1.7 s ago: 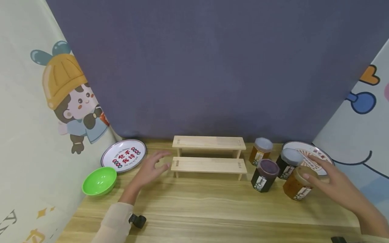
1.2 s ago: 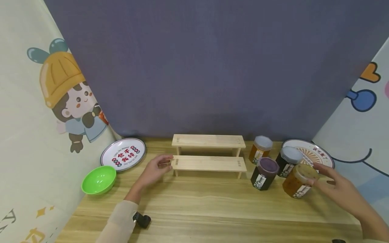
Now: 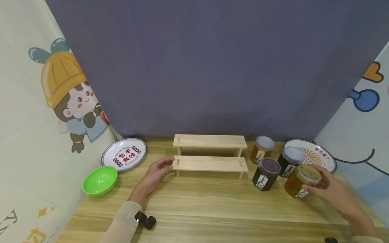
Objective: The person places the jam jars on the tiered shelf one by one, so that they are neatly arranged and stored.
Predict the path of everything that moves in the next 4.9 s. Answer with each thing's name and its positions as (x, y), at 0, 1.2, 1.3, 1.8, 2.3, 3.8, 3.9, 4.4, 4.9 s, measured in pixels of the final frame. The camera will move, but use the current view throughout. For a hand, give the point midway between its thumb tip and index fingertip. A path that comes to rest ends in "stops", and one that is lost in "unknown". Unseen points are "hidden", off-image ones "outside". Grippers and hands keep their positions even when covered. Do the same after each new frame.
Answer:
amber jam jar with gold lid: (302, 182) (307, 183) (308, 183) (310, 177) (313, 167) (239, 138) (236, 137) (221, 131) (210, 131)
right hand: (310, 174) (316, 177) (316, 176) (319, 168) (320, 158) (243, 129) (239, 129) (224, 123) (212, 123)

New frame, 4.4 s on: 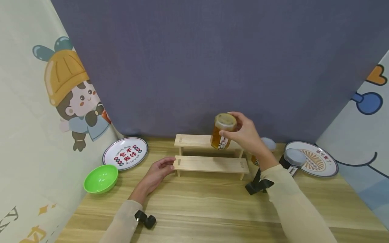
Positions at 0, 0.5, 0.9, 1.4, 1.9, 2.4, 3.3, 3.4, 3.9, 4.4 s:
amber jam jar with gold lid: (223, 132) (212, 131) (205, 131) (201, 132) (198, 130) stops
right hand: (226, 123) (214, 123) (207, 123) (203, 122) (198, 120) (199, 121) (217, 125) (223, 126) (254, 139) (274, 154)

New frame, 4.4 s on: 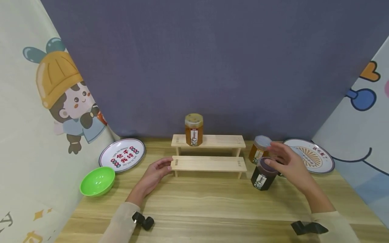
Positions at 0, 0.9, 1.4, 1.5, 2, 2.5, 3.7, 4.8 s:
dark jam jar with purple lid: (264, 174) (264, 174) (264, 173) (264, 173) (266, 174) (264, 168) (242, 158) (212, 157)
right hand: (271, 152) (270, 167) (270, 168) (271, 168) (273, 167) (270, 162) (249, 150) (214, 150)

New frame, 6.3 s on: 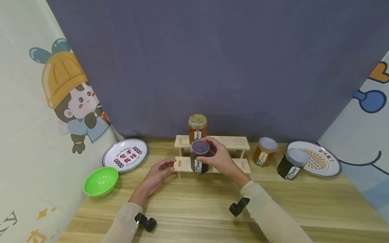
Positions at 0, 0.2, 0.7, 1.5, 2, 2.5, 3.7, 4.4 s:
right hand: (200, 149) (200, 149) (204, 150) (202, 149) (202, 149) (209, 151) (285, 143) (306, 150)

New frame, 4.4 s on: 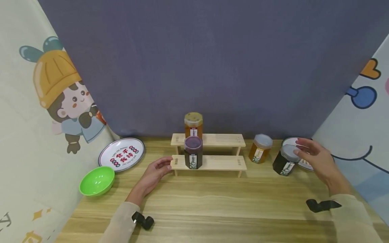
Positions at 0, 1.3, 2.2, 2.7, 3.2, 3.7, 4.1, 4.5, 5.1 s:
dark jam jar with pale blue lid: (287, 161) (287, 162) (288, 164) (289, 165) (286, 162) (281, 156) (272, 149) (262, 143) (251, 137)
right hand: (300, 146) (296, 154) (298, 155) (298, 156) (295, 153) (289, 148) (281, 141) (269, 133) (256, 128)

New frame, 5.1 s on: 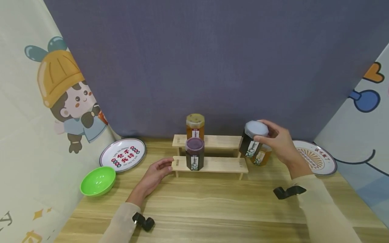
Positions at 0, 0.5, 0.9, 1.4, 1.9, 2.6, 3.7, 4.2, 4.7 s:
dark jam jar with pale blue lid: (253, 139) (241, 134) (234, 132) (230, 131) stops
right hand: (258, 130) (245, 124) (238, 121) (234, 121) (234, 121) (237, 124) (253, 125) (274, 130) (274, 142)

